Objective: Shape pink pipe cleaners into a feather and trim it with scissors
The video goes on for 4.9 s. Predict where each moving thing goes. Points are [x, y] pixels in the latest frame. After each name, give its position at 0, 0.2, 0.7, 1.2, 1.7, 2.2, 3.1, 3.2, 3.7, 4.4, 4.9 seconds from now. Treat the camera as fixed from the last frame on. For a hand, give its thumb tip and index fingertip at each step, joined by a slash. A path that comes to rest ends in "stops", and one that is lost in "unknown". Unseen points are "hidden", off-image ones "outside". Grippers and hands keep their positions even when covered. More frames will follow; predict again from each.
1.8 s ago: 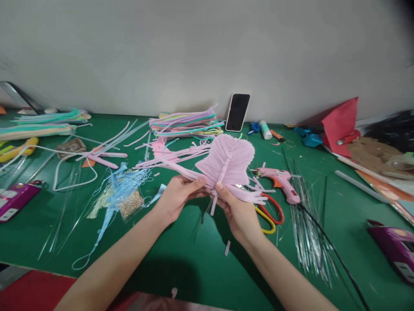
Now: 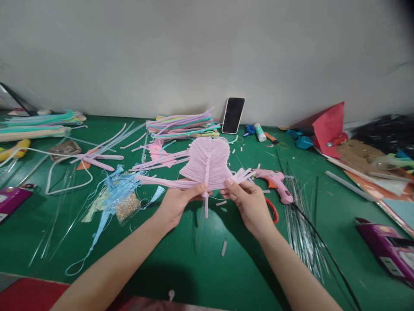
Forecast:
pink pipe cleaner feather: [208, 168] [208, 169] [209, 169] [210, 168] [213, 169] [211, 170] [210, 169] [209, 170] [207, 169] [208, 169] [217, 165]
right hand: [226, 181]/[225, 184] [227, 181]/[227, 184] [227, 180]/[226, 182] [229, 181]/[225, 183] [219, 186]/[218, 188] [217, 189]/[217, 191] [221, 187]/[219, 190] [222, 185]/[221, 188] [230, 180]/[230, 176] [230, 179]/[231, 180] [238, 175]/[243, 181]

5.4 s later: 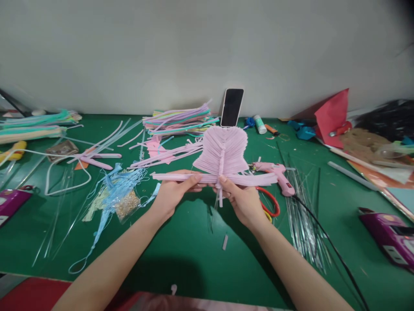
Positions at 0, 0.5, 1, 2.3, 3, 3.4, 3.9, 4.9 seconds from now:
pink pipe cleaner feather: [222, 158] [223, 160] [227, 159] [226, 161] [227, 161] [219, 164] [218, 164] [210, 161]
left hand: [204, 175]/[202, 176] [197, 172]/[190, 180] [197, 174]/[195, 174] [185, 164]/[185, 161] [198, 170]/[194, 168] [194, 166]/[189, 166] [186, 161]/[188, 167] [186, 161]/[187, 164]

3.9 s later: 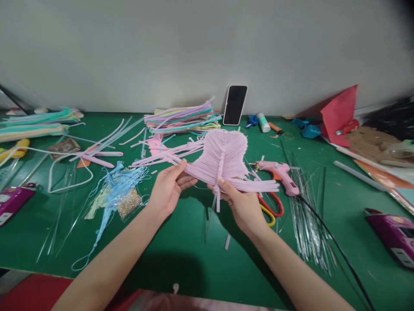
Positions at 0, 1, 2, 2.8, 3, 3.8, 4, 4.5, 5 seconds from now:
pink pipe cleaner feather: [221, 162] [212, 159] [217, 159] [217, 159] stops
right hand: [219, 178]/[217, 174] [220, 183]/[216, 175] [239, 167]/[240, 171] [240, 165]/[240, 170] [238, 166]/[238, 171] [237, 168]/[237, 174] [237, 168]/[237, 174] [236, 168]/[238, 175] [234, 171]/[236, 170]

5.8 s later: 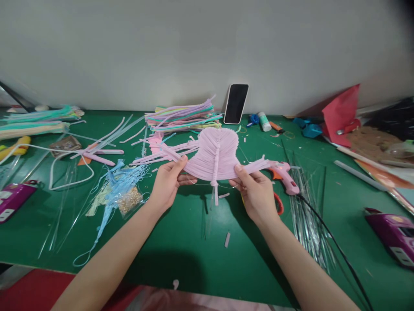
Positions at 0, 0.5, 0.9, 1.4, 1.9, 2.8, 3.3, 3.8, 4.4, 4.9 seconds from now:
pink pipe cleaner feather: [217, 159] [215, 159] [215, 158] [217, 147] [189, 173] [192, 195] [191, 193] [192, 187] stops
left hand: [190, 157]/[191, 167] [188, 156]/[191, 165] [186, 155]/[191, 166] [185, 152]/[190, 154] [175, 151]/[199, 160] [203, 207]/[207, 186] [194, 201]/[203, 185] [187, 198]/[195, 184] [194, 221]/[198, 203] [201, 227]/[203, 204]
right hand: [236, 167]/[238, 172] [234, 168]/[237, 172] [233, 169]/[235, 171] [238, 153]/[241, 160] [214, 201]/[198, 199] [227, 225]/[207, 207] [220, 197]/[213, 191] [224, 209]/[215, 206] [218, 215]/[211, 210] [218, 205]/[201, 195]

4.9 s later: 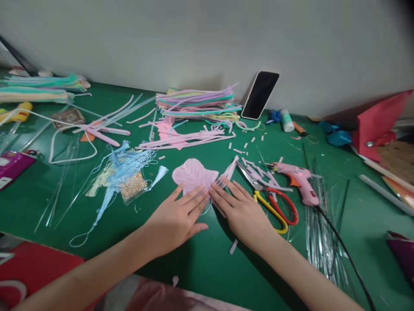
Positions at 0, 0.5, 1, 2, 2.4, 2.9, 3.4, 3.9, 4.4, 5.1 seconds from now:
pink pipe cleaner feather: [199, 181] [199, 180] [198, 182] [196, 183] [197, 182] [192, 188] [203, 164] [244, 138] [254, 141] [228, 148]
left hand: [207, 225]/[211, 201] [207, 222]/[212, 200] [175, 223]/[199, 209] [169, 252]/[176, 225] [176, 203]/[192, 196] [177, 212]/[190, 199] [190, 169]/[200, 167] [221, 127]/[219, 91] [189, 140]/[200, 149] [227, 170]/[222, 167]
right hand: [227, 203]/[210, 191] [226, 203]/[210, 191] [227, 203]/[209, 190] [216, 216]/[197, 200] [220, 213]/[197, 201] [226, 203]/[224, 206] [224, 191]/[226, 177] [252, 158]/[243, 167] [253, 165]/[246, 168] [248, 171]/[243, 170]

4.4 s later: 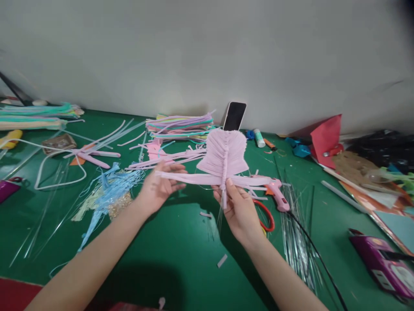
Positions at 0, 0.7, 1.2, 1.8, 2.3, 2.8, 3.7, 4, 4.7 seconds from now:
pink pipe cleaner feather: [225, 161] [207, 167] [204, 169] [213, 176] [219, 176] [216, 178] [213, 179] [212, 179] [202, 170]
left hand: [174, 162]/[185, 169] [205, 186]/[204, 183] [204, 185]/[203, 181] [206, 188]/[203, 191] [207, 189]/[204, 192] [203, 184]/[202, 191] [193, 175]/[190, 181] [191, 173]/[190, 179] [198, 180]/[195, 176]
right hand: [225, 181]/[222, 183] [223, 186]/[221, 185] [217, 189]/[216, 188] [211, 193]/[212, 191] [214, 192]/[214, 188] [210, 194]/[209, 191] [207, 195]/[206, 191] [207, 195]/[205, 193] [221, 188]/[220, 191]

